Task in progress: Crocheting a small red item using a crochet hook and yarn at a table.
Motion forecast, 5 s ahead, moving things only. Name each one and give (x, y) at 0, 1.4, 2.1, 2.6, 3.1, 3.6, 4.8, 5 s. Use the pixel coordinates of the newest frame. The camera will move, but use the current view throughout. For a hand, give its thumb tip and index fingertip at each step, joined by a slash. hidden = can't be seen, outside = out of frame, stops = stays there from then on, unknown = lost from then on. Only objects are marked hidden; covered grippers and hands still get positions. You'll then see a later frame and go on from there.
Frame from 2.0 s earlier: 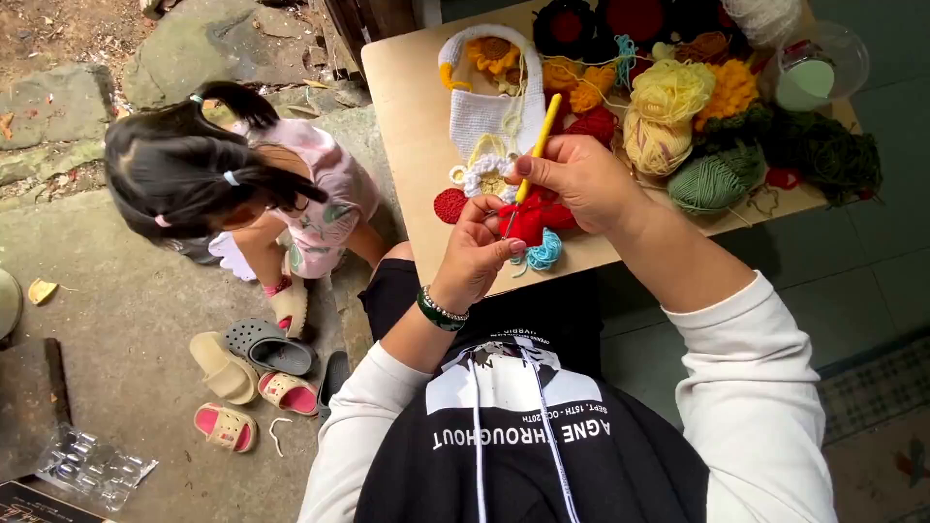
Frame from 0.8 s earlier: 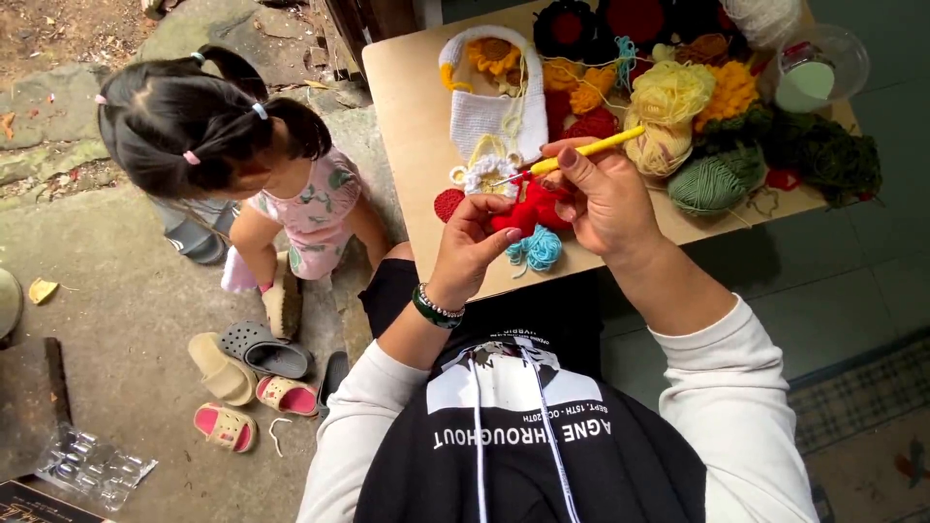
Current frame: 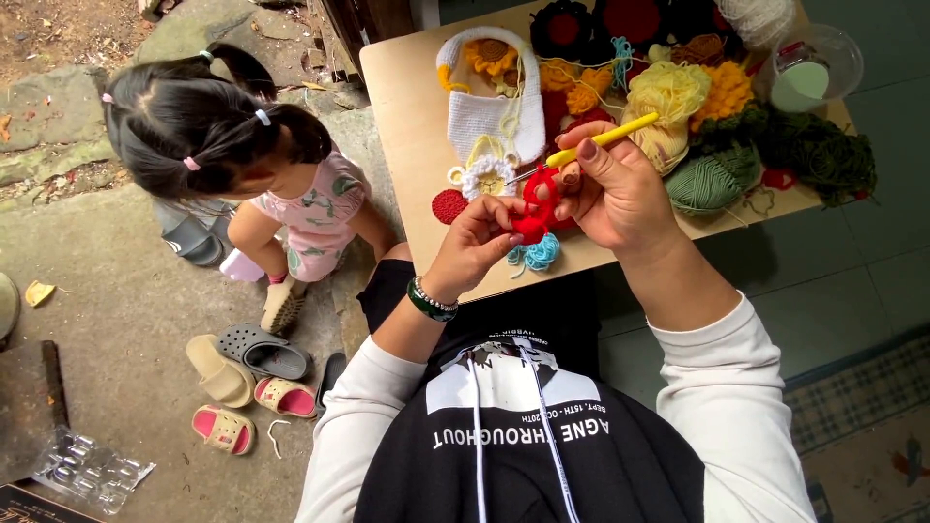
yellow crochet hook: (593, 142) (605, 236) (600, 228) (604, 219) (582, 185) (569, 216) stops
small red crochet piece: (533, 221) (535, 260) (525, 247) (515, 254) (510, 232) (512, 237) (506, 229) (501, 229)
left hand: (525, 237)/(511, 224) (537, 252)/(549, 207) (543, 243)/(541, 196) (535, 223)/(532, 196) (510, 205)/(505, 188) (520, 223)/(515, 208) (517, 219)/(509, 201) (513, 218)/(503, 198)
right hand: (584, 141)/(565, 142) (595, 231)/(586, 231) (589, 222)/(581, 217) (505, 266)/(505, 245) (522, 230)/(531, 221) (520, 216)/(519, 220) (530, 223)/(529, 218) (537, 220)/(535, 211)

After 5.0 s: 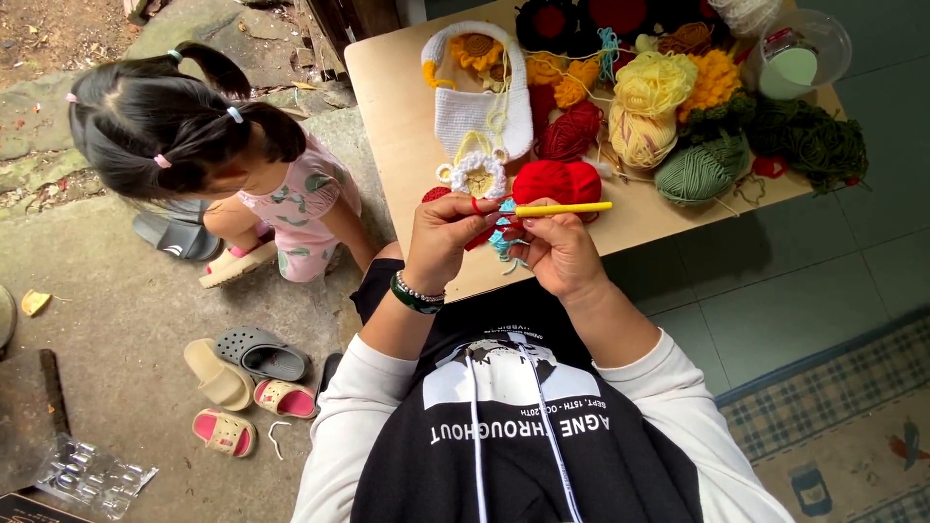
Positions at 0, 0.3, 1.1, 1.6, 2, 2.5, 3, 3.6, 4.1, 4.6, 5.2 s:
yellow crochet hook: (557, 209) (554, 206) (575, 220) (567, 222) (570, 225) (568, 251) (595, 272) (602, 261) (589, 247) stops
small red crochet piece: (491, 230) (491, 229) (493, 239) (500, 232) (504, 250) (496, 267) (485, 275) (496, 268) (516, 256) (523, 266) (522, 252)
left hand: (503, 219)/(492, 199) (500, 217)/(489, 199) (504, 233)/(498, 196) (511, 231)/(508, 197) (512, 228)/(501, 190) (518, 230)/(495, 180) (517, 263)/(515, 211) (519, 258)/(525, 218) (541, 263)/(540, 208) (543, 264)/(538, 200) (539, 248)/(535, 192)
right hand: (527, 220)/(526, 210) (528, 222)/(526, 203) (569, 211)/(550, 208) (562, 215)/(543, 214) (566, 217)/(546, 212) (564, 253)/(552, 230) (573, 272)/(562, 261) (586, 262)/(566, 252) (585, 242)/(564, 237) (593, 237)/(569, 234) (591, 234)/(570, 231)

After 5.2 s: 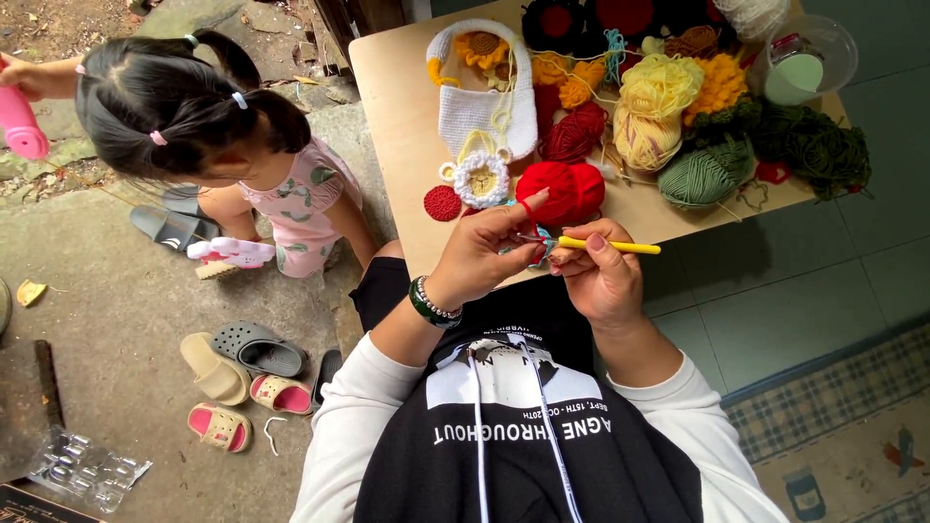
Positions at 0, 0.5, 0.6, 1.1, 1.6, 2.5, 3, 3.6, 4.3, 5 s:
yellow crochet hook: (597, 244) (587, 243) (581, 248) (607, 271) (614, 295) (592, 262) (595, 276) (623, 276) (591, 253) (583, 257)
small red crochet piece: (526, 254) (514, 240) (517, 245) (509, 275) (499, 300) (516, 252) (517, 282) (504, 287) (523, 274) (522, 256)
left hand: (543, 250)/(541, 194) (538, 224)/(512, 180) (539, 227)/(506, 181) (542, 253)/(522, 184) (537, 272)/(543, 210) (548, 245)/(513, 186) (545, 255)/(523, 186) (536, 269)/(543, 213) (543, 262)/(543, 205) (542, 246)/(515, 183)
right hand: (596, 238)/(574, 234) (589, 241)/(570, 224) (583, 249)/(570, 227) (593, 277)/(583, 264) (588, 294)/(575, 289) (590, 259)/(573, 241) (582, 284)/(576, 260) (607, 283)/(587, 274) (587, 250)/(567, 240) (583, 260)/(570, 241)

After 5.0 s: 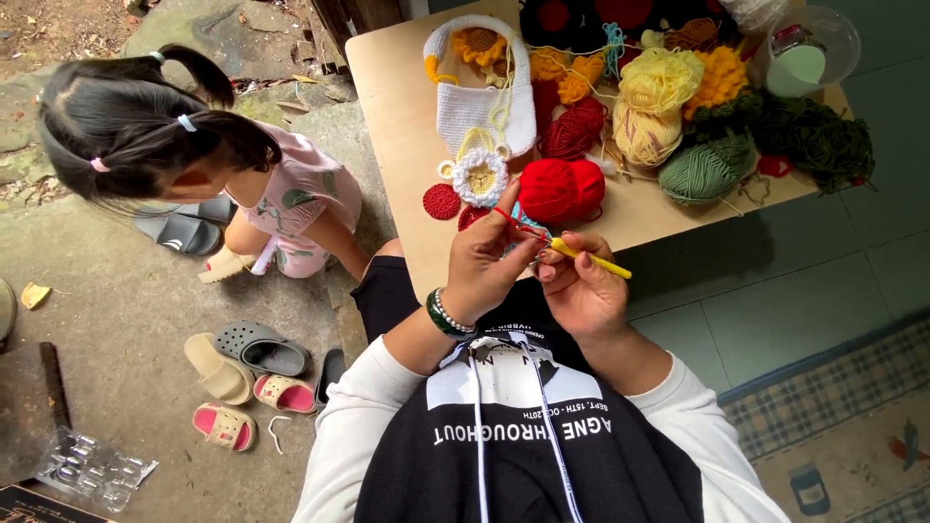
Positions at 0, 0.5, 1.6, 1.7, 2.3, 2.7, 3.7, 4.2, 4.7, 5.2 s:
yellow crochet hook: (583, 254) (607, 280) (596, 252) (594, 252) (596, 242) (597, 242) (627, 271) (603, 256) (594, 252) (594, 263)
small red crochet piece: (520, 254) (506, 282) (518, 289) (510, 287) (530, 254) (534, 261) (528, 259) (530, 275) (535, 253) (526, 247)
left hand: (541, 243)/(513, 180) (531, 274)/(522, 202) (542, 264)/(540, 197) (549, 269)/(542, 185) (551, 241)/(543, 176) (547, 238)/(523, 159) (550, 266)/(540, 187) (557, 249)/(533, 164) (546, 241)/(494, 170) (539, 244)/(477, 158)
right hand: (582, 257)/(569, 238) (589, 287)/(578, 275) (590, 249)/(572, 242) (588, 248)/(570, 242) (592, 237)/(575, 230) (592, 238)/(577, 229) (605, 278)/(597, 266) (603, 250)/(580, 242) (594, 247)/(576, 234) (587, 270)/(580, 250)

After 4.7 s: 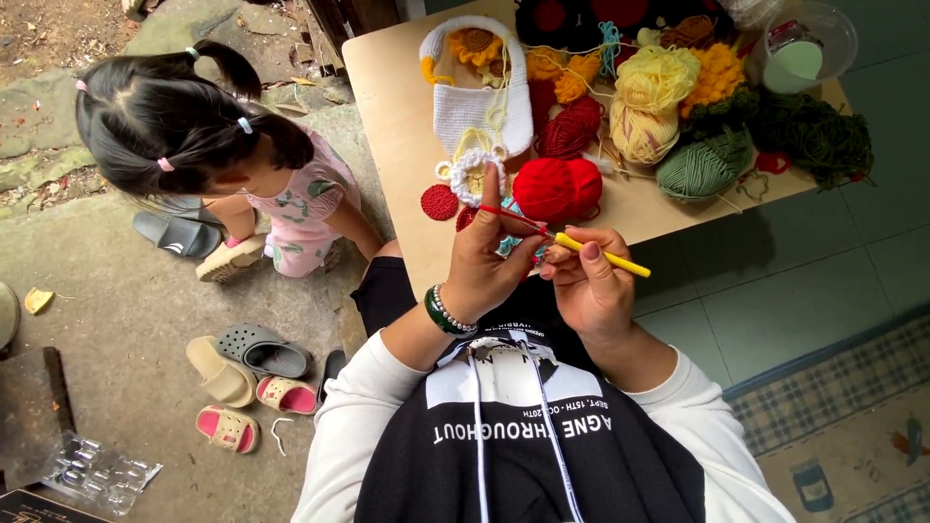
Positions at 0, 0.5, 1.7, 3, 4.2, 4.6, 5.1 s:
yellow crochet hook: (591, 251) (591, 262) (599, 247) (596, 233) (602, 267) (624, 294) (605, 261)
small red crochet piece: (532, 253) (523, 247) (524, 255) (521, 267) (519, 278) (524, 270) (520, 300)
left hand: (543, 240)/(489, 171) (535, 243)/(473, 159) (549, 253)/(518, 163) (538, 246)/(538, 193) (545, 260)/(536, 196) (538, 283)/(547, 229) (544, 269)/(555, 222)
right hand: (591, 246)/(573, 234) (584, 269)/(577, 249) (597, 243)/(578, 238) (600, 225)/(581, 224) (593, 275)/(582, 256) (611, 305)/(595, 296) (603, 265)/(580, 260)

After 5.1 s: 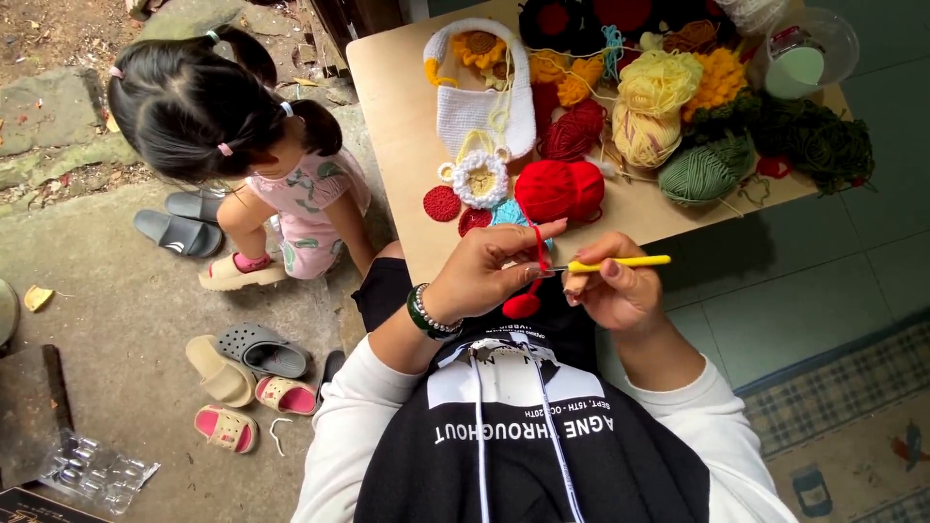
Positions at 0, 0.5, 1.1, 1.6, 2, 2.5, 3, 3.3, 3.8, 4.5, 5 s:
yellow crochet hook: (607, 263) (596, 254) (608, 250) (627, 267) (662, 284) (642, 267) (632, 256) (632, 258) (620, 260) (624, 272) (656, 293)
small red crochet piece: (523, 301) (522, 283) (520, 251) (563, 257) (541, 272) (563, 263) (568, 268) (551, 252) (564, 273) (564, 273) (557, 267)
left hand: (547, 271)/(559, 223) (551, 266)/(549, 200) (548, 239)/(547, 199) (564, 253)/(556, 201) (568, 265)/(574, 217) (573, 259)/(583, 218) (575, 262)/(579, 203) (570, 247)/(577, 197) (580, 251)/(564, 182) (570, 258)/(555, 186) (567, 290)/(574, 210)
right hand: (606, 266)/(583, 262) (601, 249)/(579, 247) (611, 246)/(593, 237) (624, 272)/(611, 253) (638, 292)/(626, 278) (639, 269)/(615, 258) (633, 253)/(615, 246) (629, 253)/(613, 241) (620, 259)/(604, 245) (619, 278)/(611, 257) (634, 296)/(622, 289)

